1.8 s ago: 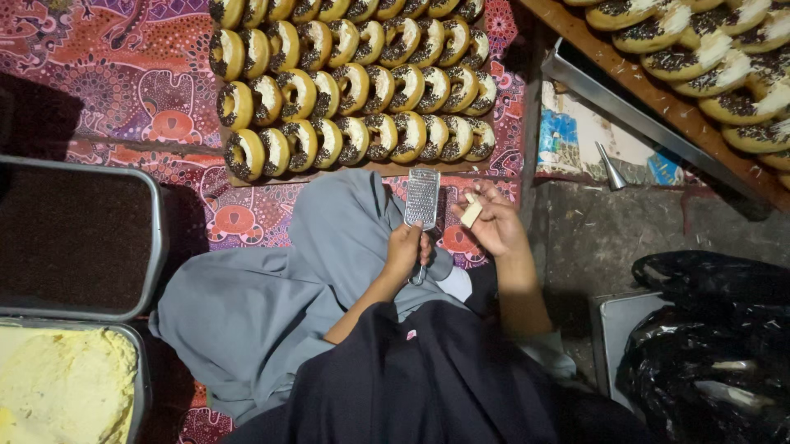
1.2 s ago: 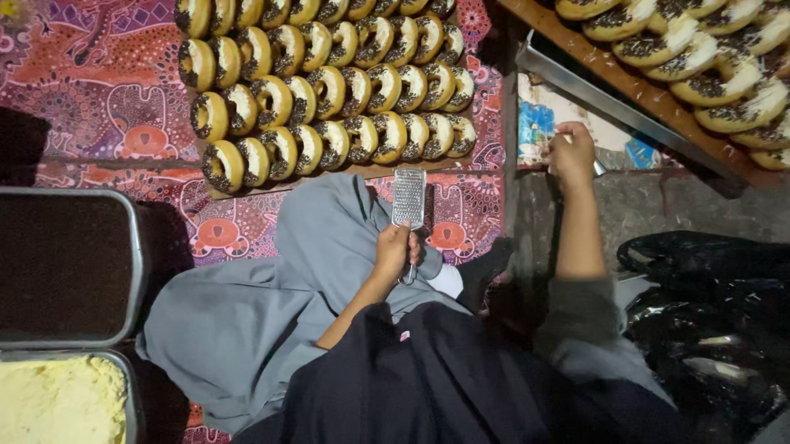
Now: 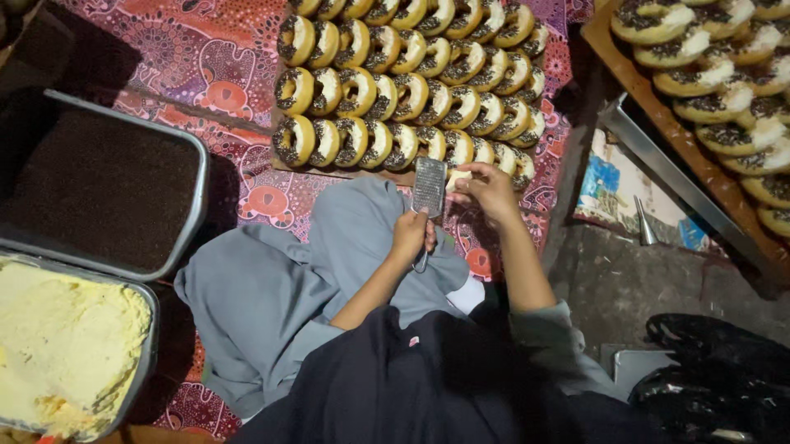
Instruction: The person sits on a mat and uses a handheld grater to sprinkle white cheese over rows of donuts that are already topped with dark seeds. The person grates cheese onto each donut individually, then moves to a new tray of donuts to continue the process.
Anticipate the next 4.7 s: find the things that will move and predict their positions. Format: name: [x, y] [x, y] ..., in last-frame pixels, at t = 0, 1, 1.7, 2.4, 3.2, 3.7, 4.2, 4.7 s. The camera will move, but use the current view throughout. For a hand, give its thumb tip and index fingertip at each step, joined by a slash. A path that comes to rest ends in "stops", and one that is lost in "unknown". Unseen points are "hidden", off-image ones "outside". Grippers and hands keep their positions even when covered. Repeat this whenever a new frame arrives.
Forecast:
small metal hand grater: [428, 191] [436, 190] [428, 175] [425, 172] [425, 184] [432, 203] [405, 150] [401, 153]
piece of white cheese: [458, 180] [459, 168] [454, 153] [431, 155] [429, 155] [557, 110] [413, 142] [404, 135]
left hand: [426, 210]/[428, 227] [431, 208]/[431, 224] [426, 193]/[430, 208] [435, 192]/[434, 200] [432, 201]/[433, 223] [428, 219]/[431, 236] [410, 167]/[419, 190] [412, 166]/[414, 184]
right hand: [460, 181]/[459, 170] [460, 170]/[464, 165] [456, 163]/[460, 150] [433, 159]/[435, 151] [434, 154]/[432, 148] [558, 122]/[563, 109] [416, 147]/[419, 137] [407, 136]/[409, 129]

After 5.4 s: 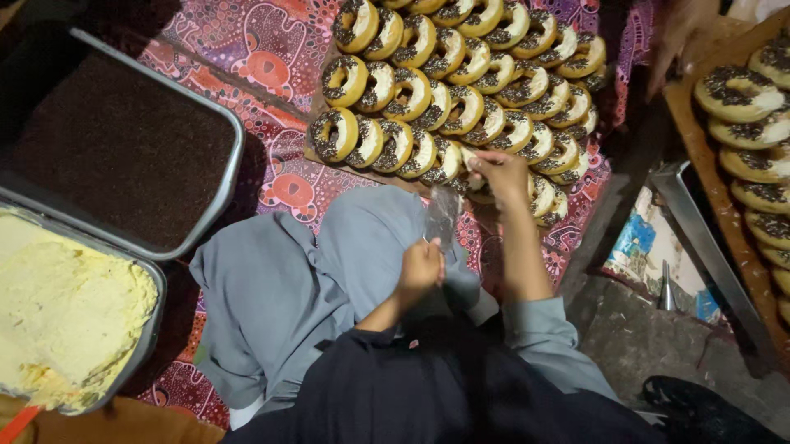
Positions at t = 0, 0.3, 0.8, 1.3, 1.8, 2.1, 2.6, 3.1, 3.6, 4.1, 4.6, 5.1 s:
small metal hand grater: [441, 218] [423, 172] [415, 175] [408, 198] [403, 166] [405, 181] [379, 186] [312, 239] [332, 230] [376, 199] [383, 160] [386, 163]
piece of white cheese: [470, 159] [435, 161] [422, 154] [433, 145] [408, 148] [405, 143] [414, 142] [425, 142] [437, 141] [428, 169] [390, 147] [390, 148]
left hand: [438, 239]/[440, 268] [425, 190]/[430, 215] [425, 186]/[423, 206] [408, 220]/[414, 244] [414, 177]/[416, 196] [412, 197]/[413, 218] [381, 206]/[387, 220] [314, 262]/[319, 279] [333, 253]/[338, 267] [373, 220]/[375, 232] [389, 178]/[387, 192] [394, 177]/[395, 191]
right hand: [474, 160]/[475, 152] [436, 164]/[442, 155] [426, 151]/[426, 149] [437, 148]/[435, 148] [410, 146]/[413, 142] [407, 140]/[410, 138] [417, 136]/[418, 128] [403, 144]/[397, 133] [443, 131]/[442, 128] [427, 158]/[427, 148] [392, 150]/[388, 140] [391, 147]/[392, 142]

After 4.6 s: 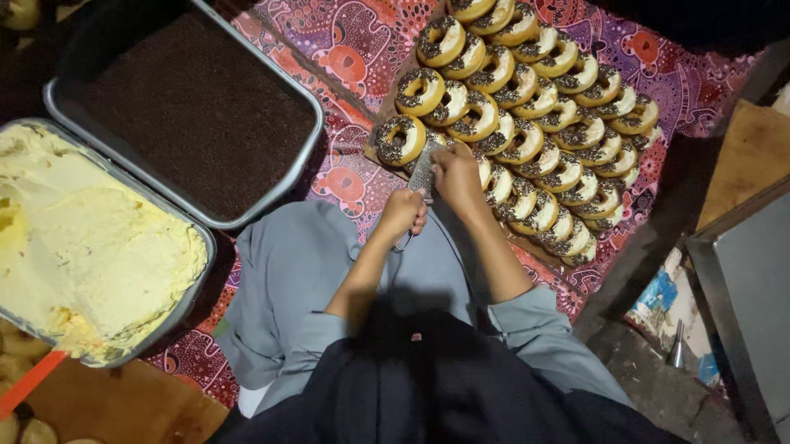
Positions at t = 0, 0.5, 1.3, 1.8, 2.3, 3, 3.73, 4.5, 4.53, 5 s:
small metal hand grater: [423, 173] [424, 176] [413, 223] [429, 178] [421, 177] [394, 246] [399, 164] [398, 203] [397, 209] [387, 226]
piece of white cheese: [436, 163] [432, 163] [446, 145] [440, 162] [431, 161] [441, 159] [405, 158] [410, 154] stops
left hand: [424, 191]/[420, 204] [428, 191]/[427, 205] [405, 241]/[400, 259] [427, 197]/[421, 217] [426, 196]/[425, 208] [385, 269]/[379, 286] [405, 185]/[400, 199] [394, 227]/[389, 245] [392, 232]/[387, 249] [384, 247]/[379, 266]
right hand: [437, 166]/[435, 155] [432, 162]/[435, 158] [457, 147]/[455, 143] [443, 164]/[443, 158] [436, 159]/[434, 155] [445, 158]/[445, 151] [405, 159]/[405, 153] [413, 149]/[414, 144] stops

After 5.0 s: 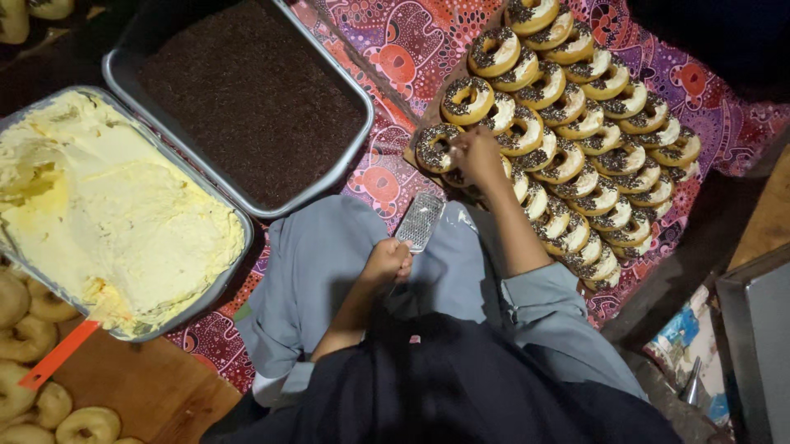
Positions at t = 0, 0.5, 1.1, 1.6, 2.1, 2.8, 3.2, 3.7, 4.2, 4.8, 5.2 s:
small metal hand grater: [418, 223] [421, 221] [420, 219] [437, 188] [441, 170] [436, 183] [418, 230] [415, 236] [407, 227] [390, 220] [389, 217]
piece of white cheese: [453, 152] [458, 151] [466, 156] [473, 161] [451, 157] [446, 160] [466, 148] [482, 155] [450, 150] [471, 160] [506, 232]
left hand: [412, 244]/[403, 262] [411, 242]/[406, 256] [411, 239]/[406, 250] [429, 208]/[424, 222] [443, 191]/[439, 201] [443, 202]/[437, 214] [406, 251]/[401, 269] [406, 256]/[401, 273] [399, 251]/[398, 268] [386, 244]/[390, 251] [384, 238]/[386, 249]
right hand: [456, 152]/[456, 142] [461, 153]/[460, 145] [468, 149]/[467, 145] [481, 161]/[477, 152] [446, 168]/[447, 162] [448, 160]/[449, 154] [469, 145]/[470, 141] [489, 141]/[480, 143] [452, 142]/[464, 144] [474, 160]/[469, 161] [520, 239]/[516, 237]

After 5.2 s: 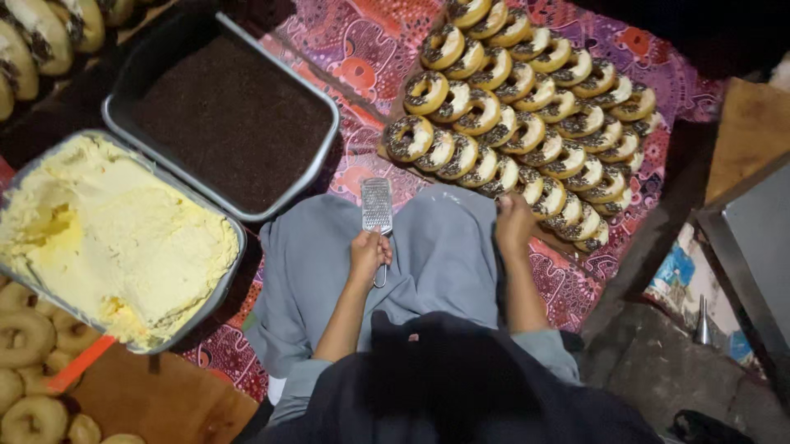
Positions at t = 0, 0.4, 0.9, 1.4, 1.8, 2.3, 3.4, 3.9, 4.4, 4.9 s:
small metal hand grater: [377, 207] [375, 204] [445, 184] [318, 193] [324, 200] [345, 204] [502, 199] [633, 252] [622, 243] [628, 241]
piece of white cheese: [489, 196] [529, 242] [553, 256] [575, 268] [592, 278] [584, 281] [568, 282] [636, 272] [642, 231] [634, 235]
wooden tray of donuts: [522, 125] [522, 125] [522, 125] [516, 130] [516, 133] [523, 136] [552, 136] [578, 132] stops
left hand: [377, 228]/[381, 237] [376, 225]/[380, 232] [440, 212]/[444, 212] [329, 213]/[334, 212] [333, 223]/[339, 220] [355, 229]/[358, 221] [499, 229]/[498, 237] [621, 269]/[615, 279] [621, 258]/[609, 262] [625, 257]/[614, 259]
right hand: [502, 198]/[498, 197] [537, 241]/[534, 238] [598, 281]/[599, 279] [592, 274]/[597, 275] [582, 270]/[592, 276] [587, 283]/[589, 279] [576, 289]/[578, 282] [642, 274]/[642, 271] [637, 227]/[640, 228] [639, 234]/[638, 233]

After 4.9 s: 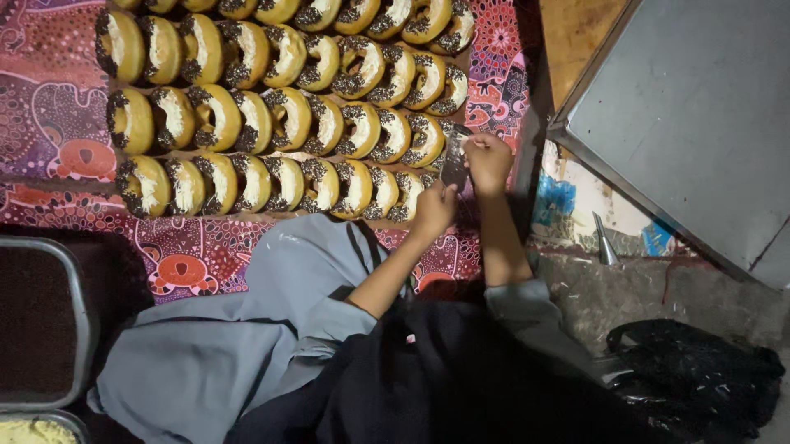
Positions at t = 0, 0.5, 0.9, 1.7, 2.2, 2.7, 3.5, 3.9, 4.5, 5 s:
small metal hand grater: [453, 163] [454, 176] [458, 188] [455, 184] [450, 163] stops
piece of white cheese: [465, 143] [489, 172] [623, 133] [486, 169] [455, 165] [462, 155] [466, 140] [468, 138] [459, 149] [459, 142]
small cheese fragment: hidden hidden [606, 142] [634, 74] stops
left hand: [454, 186]/[449, 190] [452, 204]/[451, 214] [455, 216]/[452, 229] [452, 212]/[450, 224] [453, 189]/[452, 203] [455, 196]/[452, 196] [456, 198]/[449, 198] [459, 196]/[452, 195] [456, 187]/[451, 192] [456, 189]/[455, 189]
right hand: [469, 141]/[470, 138] [496, 176]/[497, 168] [629, 132]/[632, 126] [487, 169]/[486, 156] [461, 161]/[461, 152] [470, 150]/[466, 152] [471, 142]/[466, 136] stops

